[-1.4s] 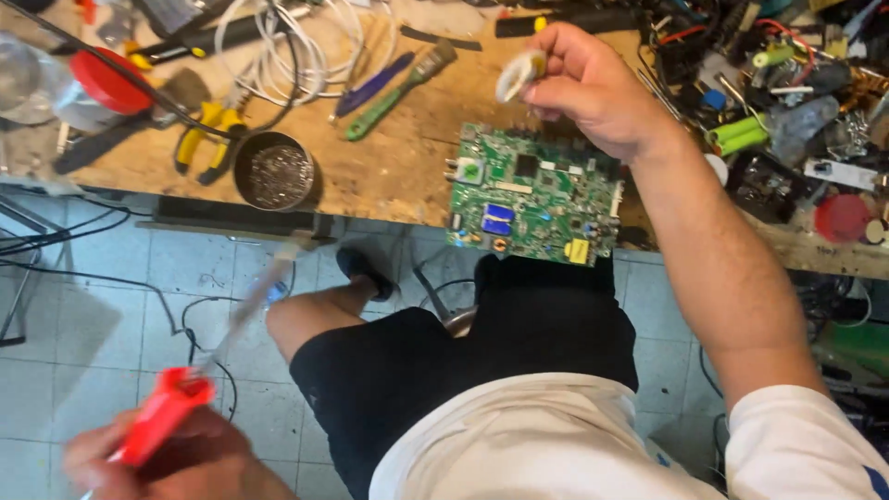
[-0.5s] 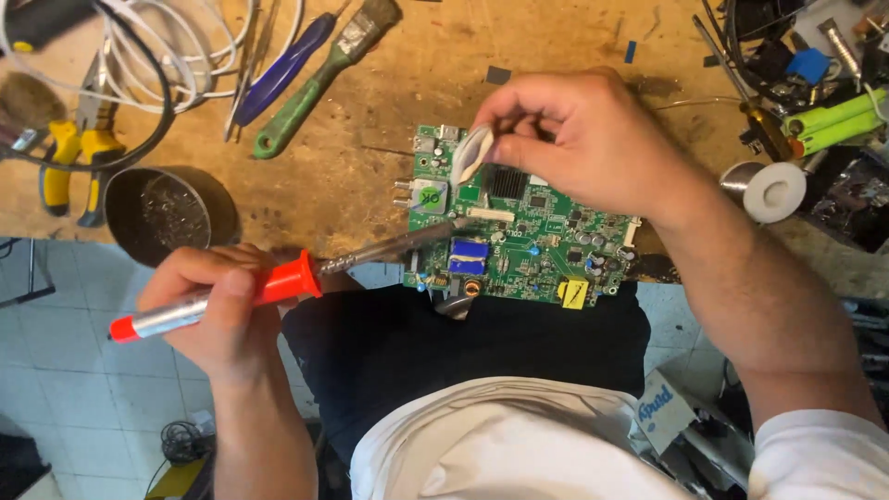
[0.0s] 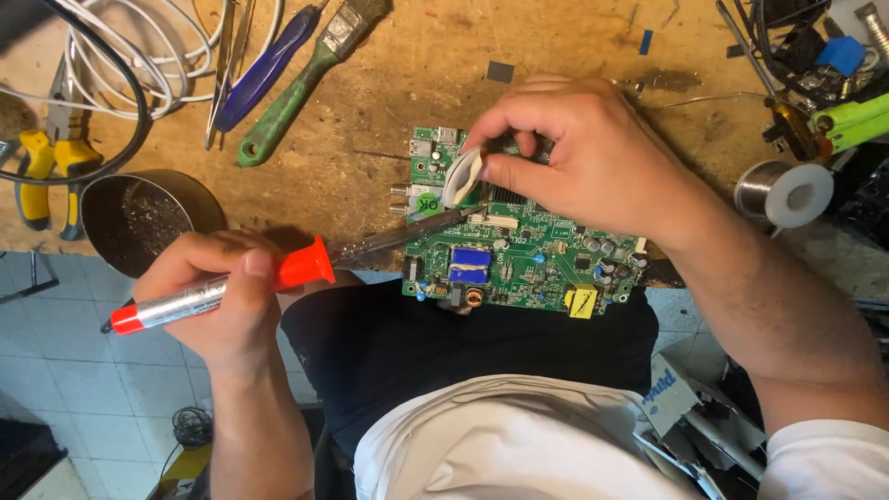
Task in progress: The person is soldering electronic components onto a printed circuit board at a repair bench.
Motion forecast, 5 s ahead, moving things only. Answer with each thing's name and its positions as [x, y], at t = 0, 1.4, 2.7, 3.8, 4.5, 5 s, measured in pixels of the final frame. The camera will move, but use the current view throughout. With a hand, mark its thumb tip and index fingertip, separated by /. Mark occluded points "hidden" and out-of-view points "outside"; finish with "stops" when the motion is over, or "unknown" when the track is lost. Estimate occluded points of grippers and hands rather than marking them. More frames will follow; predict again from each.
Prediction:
red-handled soldering iron: [306, 265] [373, 370] [267, 310] [111, 326] [245, 248] [118, 345]
white desoldering wick spool: [463, 176] [459, 179] [460, 177] [473, 149] [469, 152] [474, 156]
left hand: [259, 250]/[253, 266] [376, 399]/[344, 400] [221, 308]/[223, 328] outside/[62, 317] [167, 199]/[244, 221] [7, 310]/[101, 326]
right hand: [479, 169]/[471, 153] [470, 169]/[467, 151] [473, 167]/[467, 151] [485, 148]/[478, 126] stops

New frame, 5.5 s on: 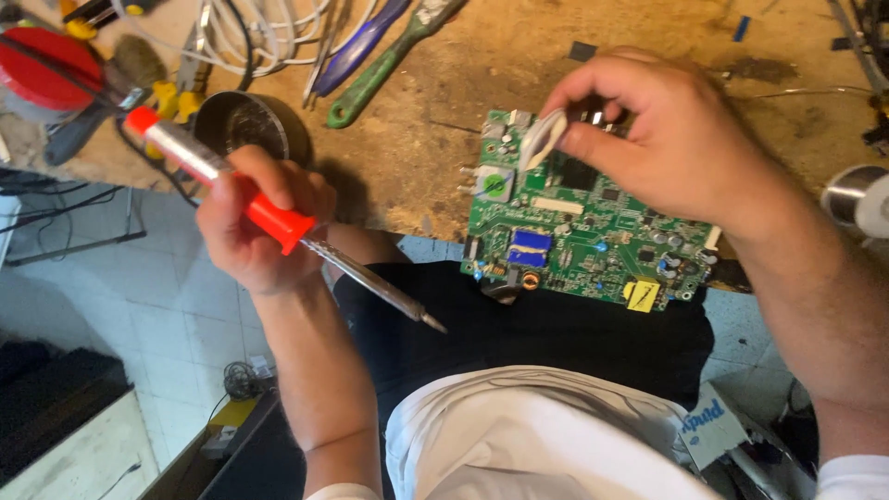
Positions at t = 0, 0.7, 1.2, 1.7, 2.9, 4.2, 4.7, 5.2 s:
red-handled soldering iron: [288, 228] [369, 159] [375, 155] [388, 133] [397, 94] [401, 86] stops
white desoldering wick spool: [543, 139] [535, 154] [531, 159] [532, 156] [530, 153] stops
left hand: [226, 184]/[284, 204] [330, 119]/[344, 135] [338, 115]/[353, 134] [353, 91]/[366, 117] [369, 30]/[385, 66] [372, 15]/[390, 61] [373, 18]/[395, 65] [382, 15]/[407, 64]
right hand: [560, 138]/[548, 113] [549, 148]/[547, 128] [549, 151]/[545, 131] [549, 149]/[545, 128] stops

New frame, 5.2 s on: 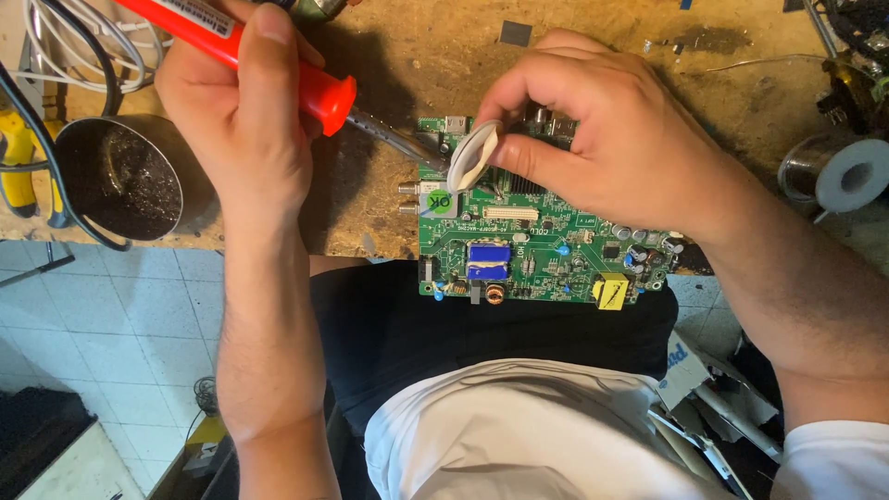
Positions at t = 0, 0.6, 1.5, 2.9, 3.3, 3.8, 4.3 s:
red-handled soldering iron: [320, 94] [332, 69] [333, 65] [326, 61] [325, 63] [331, 71] [297, 58]
white desoldering wick spool: [474, 154] [476, 148] [475, 138] [477, 134] [477, 137] [477, 141] [481, 126]
left hand: [267, 11]/[315, 68] outside/[331, 49] outside/[328, 50] outside/[320, 48] outside/[320, 47] outside/[332, 52] outside/[276, 29]
right hand: [492, 148]/[488, 125] [491, 139]/[492, 116] [490, 132]/[488, 107] [490, 127]/[492, 100] [492, 128]/[494, 104] [494, 133]/[493, 109] [495, 119]/[495, 90]

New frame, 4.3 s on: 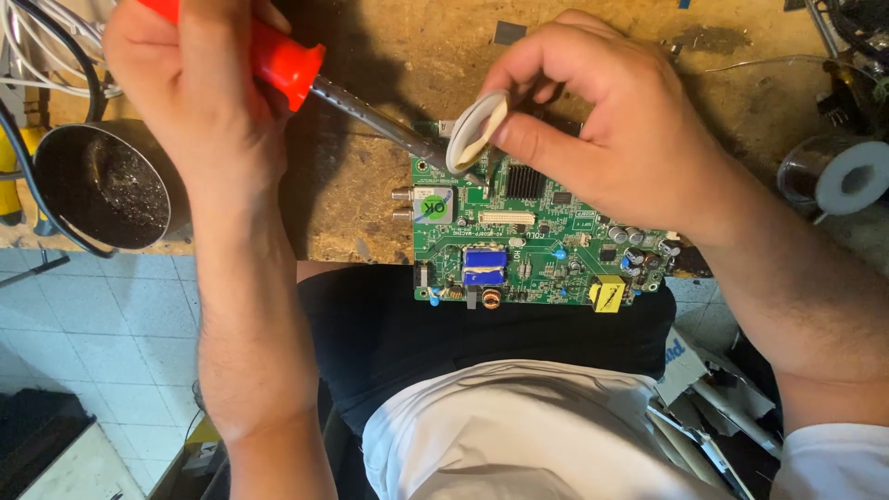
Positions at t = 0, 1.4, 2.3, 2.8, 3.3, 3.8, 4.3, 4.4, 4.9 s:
red-handled soldering iron: [286, 64] [306, 88] [310, 94] [309, 93] [308, 93] [310, 86] stops
white desoldering wick spool: [476, 132] [468, 166] [477, 150] [499, 127] [508, 132] [509, 127] stops
left hand: outside/[264, 34] outside/[300, 56] [257, 6]/[302, 65] [258, 4]/[300, 69] [260, 7]/[303, 65] outside/[302, 61] outside/[302, 49] stops
right hand: [491, 124]/[491, 95] [480, 152]/[489, 133] [494, 148]/[479, 114] [515, 123]/[498, 100] [512, 124]/[502, 117] [505, 121]/[503, 109] [512, 116]/[506, 106] stops

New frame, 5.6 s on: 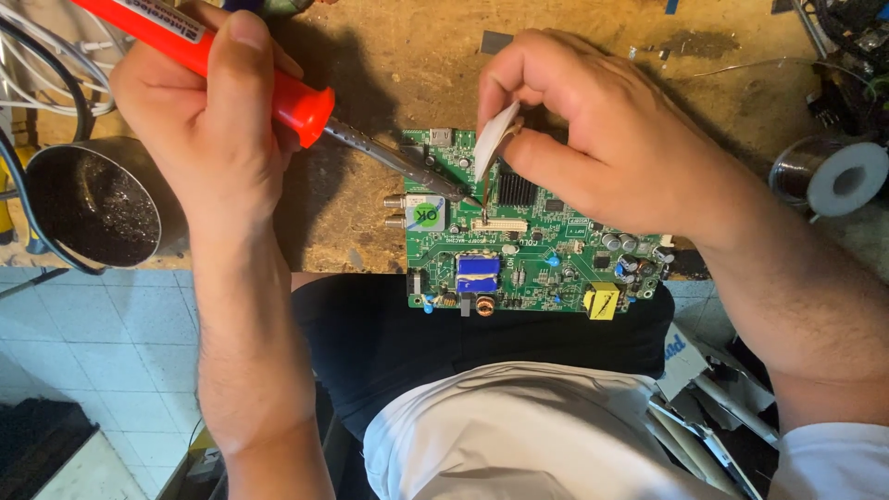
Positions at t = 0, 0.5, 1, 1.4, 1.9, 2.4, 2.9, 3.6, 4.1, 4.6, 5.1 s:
red-handled soldering iron: [299, 106] [300, 105] [292, 97] [245, 95] [279, 110] [287, 107] [273, 113] [276, 118] [284, 117] stops
white desoldering wick spool: [495, 139] [493, 140] [494, 132] [504, 112] [550, 60] [554, 56] [552, 62] stops
left hand: [248, 17]/[295, 84] [247, 17]/[296, 81] [237, 8]/[289, 75] [174, 7]/[221, 70] [218, 33]/[265, 72] [226, 30]/[275, 69] [209, 29]/[251, 74] [210, 34]/[255, 81] [220, 32]/[266, 74] [224, 36]/[266, 76] [226, 41]/[268, 73]
right hand: [505, 134]/[491, 118] [509, 137]/[489, 119] [510, 129]/[491, 110] [505, 110]/[498, 95] [545, 65]/[531, 54] [555, 56]/[541, 45] [551, 61]/[542, 48] [545, 62]/[541, 46] [545, 62]/[540, 45] [541, 65]/[535, 52] [545, 63]/[540, 41]

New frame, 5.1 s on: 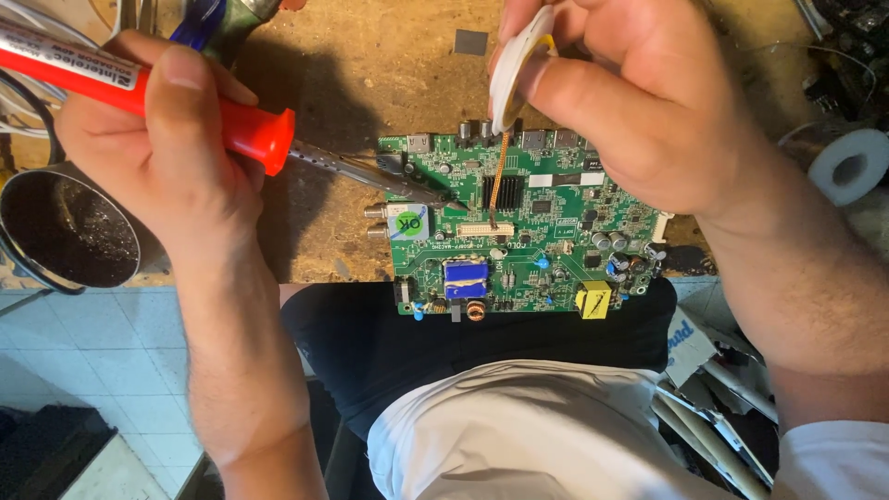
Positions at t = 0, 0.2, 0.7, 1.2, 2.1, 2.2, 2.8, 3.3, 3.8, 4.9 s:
red-handled soldering iron: [256, 135] [246, 135] [245, 137] [247, 139] [301, 470] [388, 450] [420, 454] [447, 415] [445, 439] [460, 406]
white desoldering wick spool: [518, 68] [519, 70] [518, 72] [518, 71] [535, 56] [509, 88] [456, 180] [442, 177] [442, 188] [439, 184]
left hand: [181, 59]/[234, 86] [171, 53]/[228, 100] [169, 54]/[222, 97] [172, 58]/[224, 101] [343, 484]/[273, 489] [415, 458]/[363, 464] [444, 457]/[404, 469] [483, 415]/[444, 436] [479, 434]/[440, 459] [490, 404]/[462, 424]
right hand: [516, 65]/[508, 42] [514, 70]/[507, 45] [516, 67]/[507, 44] [515, 65]/[508, 45] [529, 62]/[522, 30] [508, 94]/[504, 58] [452, 178]/[442, 160] [448, 166]/[434, 156] [447, 159]/[430, 168] [443, 154]/[428, 160]

